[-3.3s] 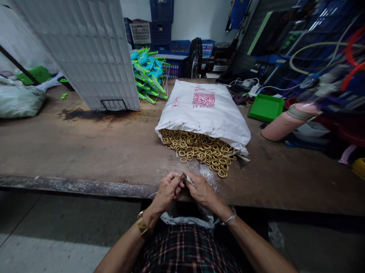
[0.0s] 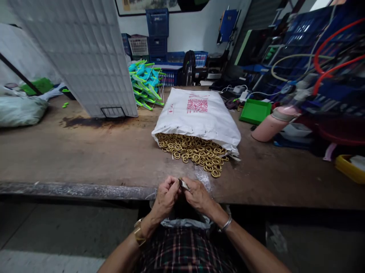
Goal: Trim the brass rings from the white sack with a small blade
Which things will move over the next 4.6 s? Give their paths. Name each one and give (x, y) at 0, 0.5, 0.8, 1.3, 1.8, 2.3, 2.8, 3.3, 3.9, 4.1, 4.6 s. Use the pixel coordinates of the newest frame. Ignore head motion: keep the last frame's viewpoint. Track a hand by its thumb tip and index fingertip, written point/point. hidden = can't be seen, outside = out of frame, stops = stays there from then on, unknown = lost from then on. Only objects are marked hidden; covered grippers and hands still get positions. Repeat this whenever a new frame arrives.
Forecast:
small white-handled blade: (184, 184) (185, 175) (186, 161) (188, 165) (191, 172) (190, 173) (187, 180) (187, 173) stops
handful of brass rings: (180, 184) (183, 189) (168, 197) (167, 192) (175, 186) (180, 185) (180, 180) (181, 181) (172, 185) (173, 184) (175, 183)
brass ring: hidden hidden hidden (185, 163) (181, 178) (183, 181) (182, 178) (182, 179) hidden hidden hidden
left hand: (180, 180)/(179, 188) (182, 186)/(180, 194) (171, 181)/(173, 187) (170, 179)/(170, 182) (179, 176)/(179, 177) (183, 178)/(182, 183) (180, 177)/(180, 181) (181, 179)/(179, 184) (174, 176)/(173, 180) (175, 176)/(173, 179) (178, 178)/(176, 182)
right hand: (188, 189)/(182, 190) (188, 179)/(184, 178) (186, 162)/(186, 161) (187, 166)/(186, 168) (183, 177)/(186, 180) (183, 174)/(186, 182) (187, 182)/(185, 185) (188, 178)/(185, 180) (179, 175)/(180, 178) (180, 174)/(180, 177) (178, 173)/(183, 180)

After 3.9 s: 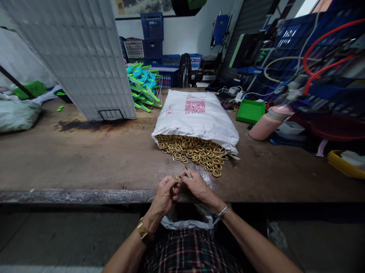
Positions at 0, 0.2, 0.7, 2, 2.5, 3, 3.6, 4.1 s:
small white-handled blade: (188, 174) (188, 174) (187, 175) (186, 181) (183, 179) (183, 160) (191, 165) (187, 169)
handful of brass rings: (175, 187) (176, 186) (177, 184) (178, 184) (177, 188) (168, 192) (169, 188) (168, 181)
left hand: (176, 177)/(175, 182) (177, 178)/(176, 180) (180, 179)/(178, 183) (179, 178)/(179, 182) (180, 181)/(179, 186) (171, 179)/(171, 183) (172, 173)/(172, 172) (177, 175)/(177, 180)
right hand: (181, 176)/(182, 179) (182, 175)/(182, 178) (180, 174)/(185, 181) (185, 182)/(185, 186) (188, 183)/(183, 182) (184, 162)/(184, 160) (183, 166)/(184, 170) (179, 171)/(181, 176)

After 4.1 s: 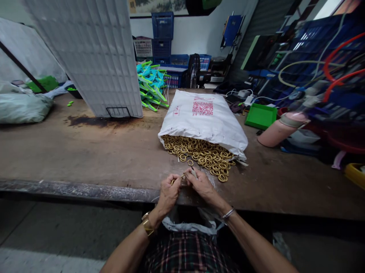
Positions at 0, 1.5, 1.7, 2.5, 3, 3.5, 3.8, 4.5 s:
small white-handled blade: (193, 172) (191, 166) (190, 163) (194, 170) (194, 171) (197, 176) (200, 175) (194, 185)
handful of brass rings: (173, 183) (178, 191) (177, 193) (171, 193) (177, 190) (182, 188) (189, 193) (194, 185)
brass ring: hidden hidden hidden (188, 173) (189, 176) (190, 180) (193, 183) (194, 182)
left hand: (183, 177)/(182, 182) (183, 178)/(183, 183) (180, 177)/(179, 183) (177, 177)/(174, 182) (185, 178)/(182, 176) (194, 182)/(193, 187) (195, 182)/(193, 186) (197, 182)/(192, 189)
right hand: (185, 174)/(186, 178) (193, 171)/(192, 168) (192, 165)/(193, 162) (192, 172)/(192, 170) (192, 174)/(192, 174) (191, 177)/(193, 181) (194, 176)/(195, 182) (200, 191)/(194, 188)

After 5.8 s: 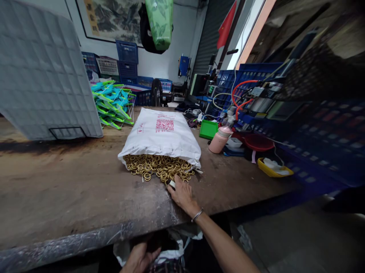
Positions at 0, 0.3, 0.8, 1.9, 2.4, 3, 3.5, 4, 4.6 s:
small white-handled blade: (172, 184) (175, 180) (185, 177) (176, 164) hidden hidden (155, 165) (155, 167) (175, 196)
pile of brass rings: (159, 168) (157, 171) (160, 173) (153, 175) (155, 177) (153, 176) (150, 179) (147, 179) (156, 177)
right hand: (169, 186)/(173, 179) (173, 181)/(173, 175) (182, 178)/(185, 175) (179, 167)/(173, 159) (174, 154)/(175, 152) (163, 161)/(164, 157) (161, 168)/(150, 158) (161, 169)/(149, 162) (172, 200)/(173, 194)

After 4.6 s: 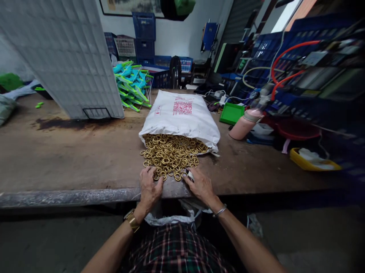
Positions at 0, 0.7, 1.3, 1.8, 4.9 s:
small white-handled blade: (189, 174) (191, 175) (189, 180) (181, 189) hidden
brass ring: (184, 176) (182, 183) (181, 186) (177, 186) hidden
left hand: (161, 177)/(157, 168) (180, 191)/(184, 182) (184, 187)/(182, 191) (179, 184)/(178, 188) unknown
right hand: (186, 177)/(187, 172) (184, 177)/(184, 179) (180, 181)/(183, 188) (184, 193)/(180, 194) unknown

